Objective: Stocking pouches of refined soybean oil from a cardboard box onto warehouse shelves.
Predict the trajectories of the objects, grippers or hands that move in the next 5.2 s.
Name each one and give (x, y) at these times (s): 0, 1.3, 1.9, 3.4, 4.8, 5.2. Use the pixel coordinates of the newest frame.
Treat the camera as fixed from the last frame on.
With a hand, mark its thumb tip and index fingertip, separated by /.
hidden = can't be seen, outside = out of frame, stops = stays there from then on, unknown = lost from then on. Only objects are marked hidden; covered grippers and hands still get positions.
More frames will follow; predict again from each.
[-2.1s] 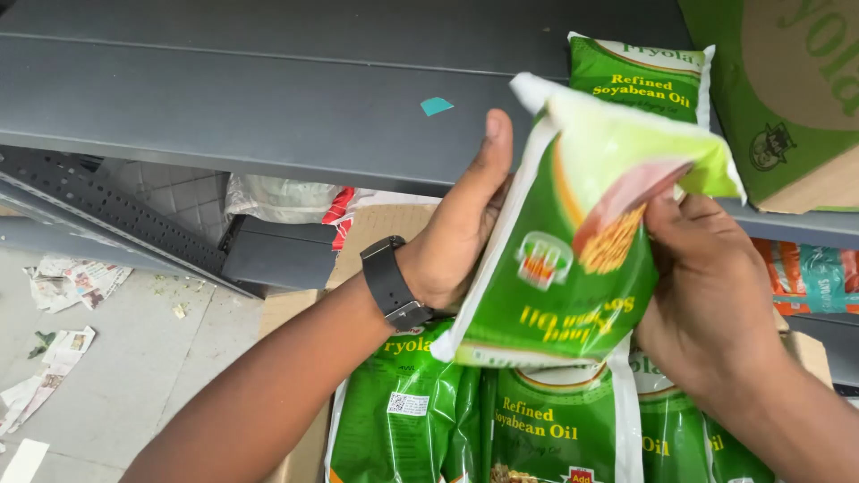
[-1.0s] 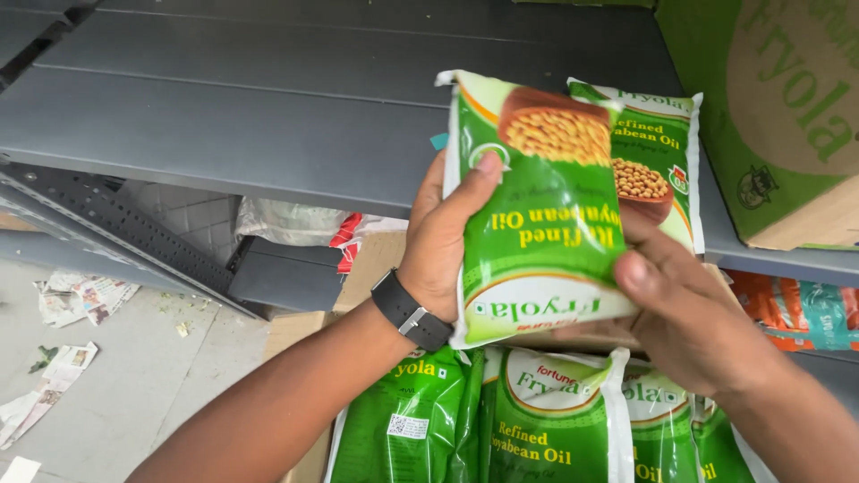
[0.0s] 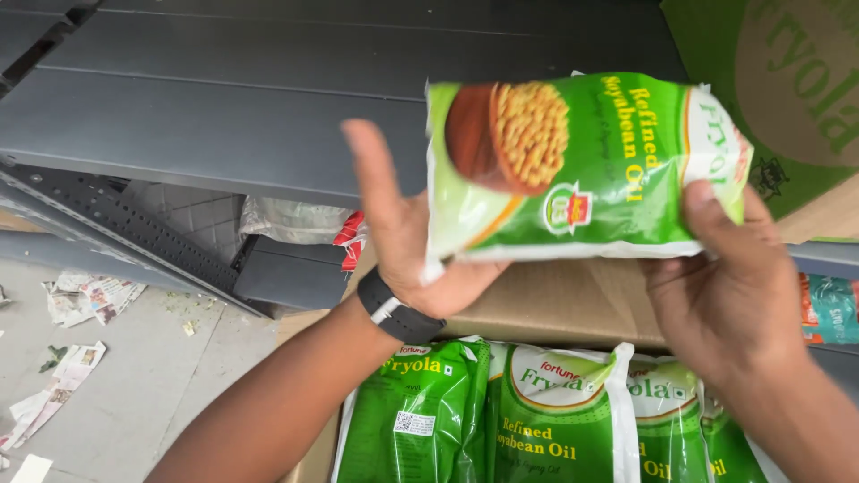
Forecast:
green soybean oil pouch: (584, 172) (636, 200) (632, 191) (505, 135) (489, 136) (489, 136)
green soybean oil pouch: (557, 419) (557, 419) (557, 419) (557, 419) (533, 411) (514, 423)
left hand: (344, 125)/(531, 112) (565, 241)/(548, 150) (567, 251)/(559, 178) (494, 149)/(474, 117) (585, 289)/(556, 277) (589, 287)/(556, 277)
right hand: (698, 181)/(683, 144) (623, 223)/(617, 181) (607, 230)/(629, 184) (692, 191)/(717, 161) (502, 473)/(462, 466) (514, 473)/(472, 461)

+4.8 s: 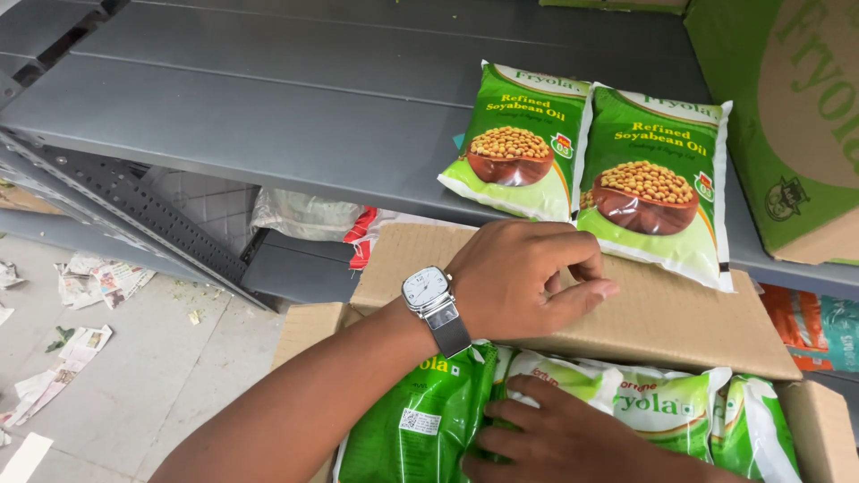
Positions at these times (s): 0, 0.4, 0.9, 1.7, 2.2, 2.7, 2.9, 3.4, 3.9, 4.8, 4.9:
green soybean oil pouch: (544, 416) (527, 425) (527, 430) (521, 429) (527, 430) (533, 411) (607, 240) (607, 213) (587, 211) (585, 297) (565, 316)
left hand: (607, 296)/(577, 283) (612, 294)/(578, 282) (610, 294)/(577, 283) (609, 293)/(577, 281) (613, 291)/(583, 282) (587, 246)/(596, 257) (554, 204)/(591, 213) (587, 223)/(612, 173) (588, 241)/(596, 188) (568, 245)/(602, 215) (551, 209)/(594, 224)
right hand: (509, 476)/(468, 466) (523, 476)/(482, 461) (554, 452)/(485, 423) (557, 455)/(539, 443) (554, 476)/(554, 459) (609, 368)/(585, 368) (658, 278)/(630, 245) (697, 212)/(654, 207) (693, 219)/(668, 233) (599, 286)/(639, 218) (589, 311)/(589, 246)

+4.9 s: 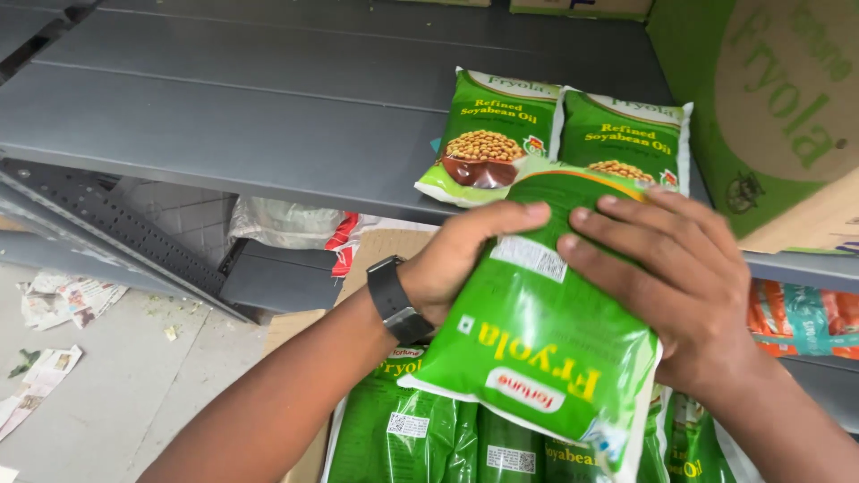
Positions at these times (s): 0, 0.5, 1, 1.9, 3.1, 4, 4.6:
green soybean oil pouch: (550, 311) (683, 179) (680, 190) (672, 194) (663, 203) stops
left hand: (534, 208)/(576, 223) (597, 331)/(577, 291) (602, 300)/(562, 293) (597, 278)/(592, 264) (511, 184)/(491, 184) (179, 258)/(187, 253) (202, 292)/(187, 287)
right hand: (573, 307)/(571, 243) (734, 176)/(689, 149) (717, 175)/(669, 153) (713, 172)/(645, 164) (713, 175)/(648, 162) (711, 175)/(655, 159) (710, 176)/(657, 161)

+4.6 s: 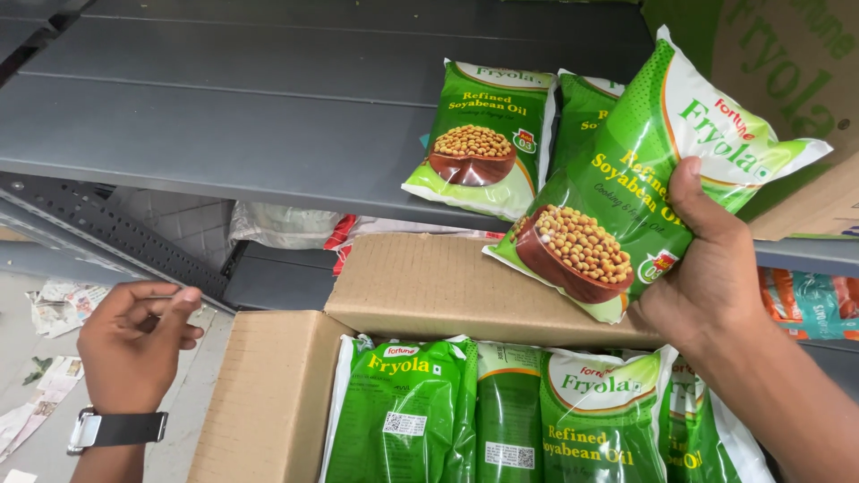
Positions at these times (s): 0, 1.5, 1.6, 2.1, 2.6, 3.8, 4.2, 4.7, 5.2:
green soybean oil pouch: (642, 190) (609, 194) (610, 195) (618, 198) (616, 195) (618, 199) (623, 198) (620, 197) (638, 189)
left hand: (191, 298)/(177, 293) (134, 291)/(129, 274) (145, 276)/(144, 263) (152, 311)/(146, 274) (161, 302)/(154, 289) (117, 296)/(107, 286) (140, 305)/(109, 277) (186, 280)/(190, 291) (582, 310)/(555, 154)
right hand: (691, 159)/(639, 146) (667, 157)/(630, 138) (671, 156)/(631, 141) (678, 161)/(628, 149) (680, 159)/(628, 147) (680, 161)/(627, 153) (680, 162)/(636, 150) (680, 160)/(628, 150) (666, 186)/(634, 152)

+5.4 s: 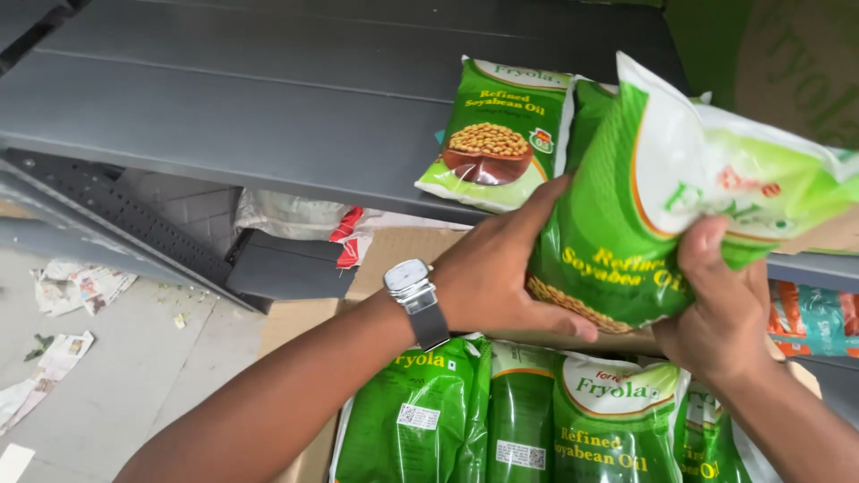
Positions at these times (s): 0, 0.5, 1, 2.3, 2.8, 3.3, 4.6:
green soybean oil pouch: (664, 208) (617, 229) (478, 155) (431, 101) (432, 109) (407, 115) (407, 115)
left hand: (588, 341)/(581, 168) (566, 295)/(573, 204) (500, 244)/(500, 172) (419, 118)/(400, 50) (473, 138)/(437, 73) (594, 202)/(552, 149) (548, 254)/(537, 162)
right hand: (711, 214)/(677, 174) (617, 299)/(612, 217) (679, 220)/(657, 171) (722, 177)/(691, 174) (736, 169)/(698, 172) (560, 304)/(564, 299) (482, 447)/(456, 345)

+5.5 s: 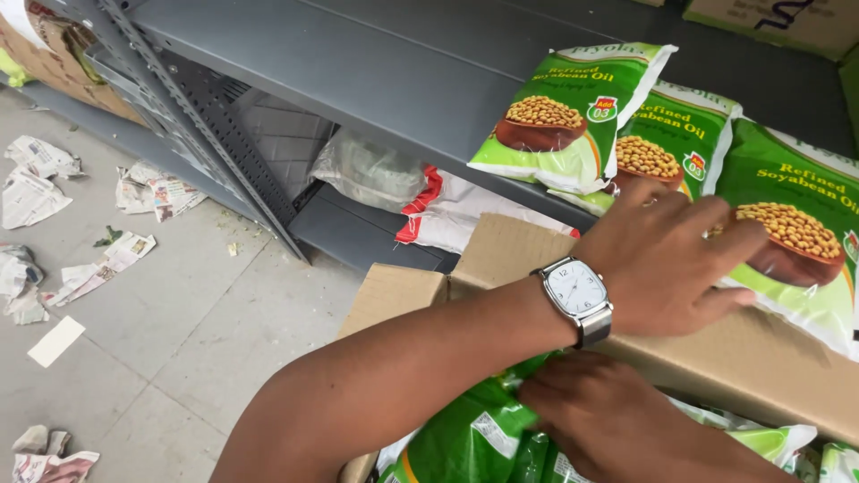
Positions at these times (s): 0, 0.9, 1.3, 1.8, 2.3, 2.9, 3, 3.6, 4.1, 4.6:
green soybean oil pouch: (664, 148) (664, 148) (664, 148) (664, 148) (664, 148) (664, 148) (664, 148) (664, 148) (697, 160) (670, 168)
green soybean oil pouch: (564, 114) (564, 114) (564, 114) (564, 114) (564, 114) (564, 114) (564, 114) (564, 114) (564, 114) (584, 97)
green soybean oil pouch: (470, 432) (853, 362) (801, 239) (787, 219) outside outside outside outside outside outside
left hand: (742, 297)/(743, 231) (856, 375)/outside (782, 232)/(796, 202) (731, 209)/(769, 188) outside/(855, 98) outside outside (809, 294)/outside (705, 280)/(783, 161) (634, 253)/(661, 156)

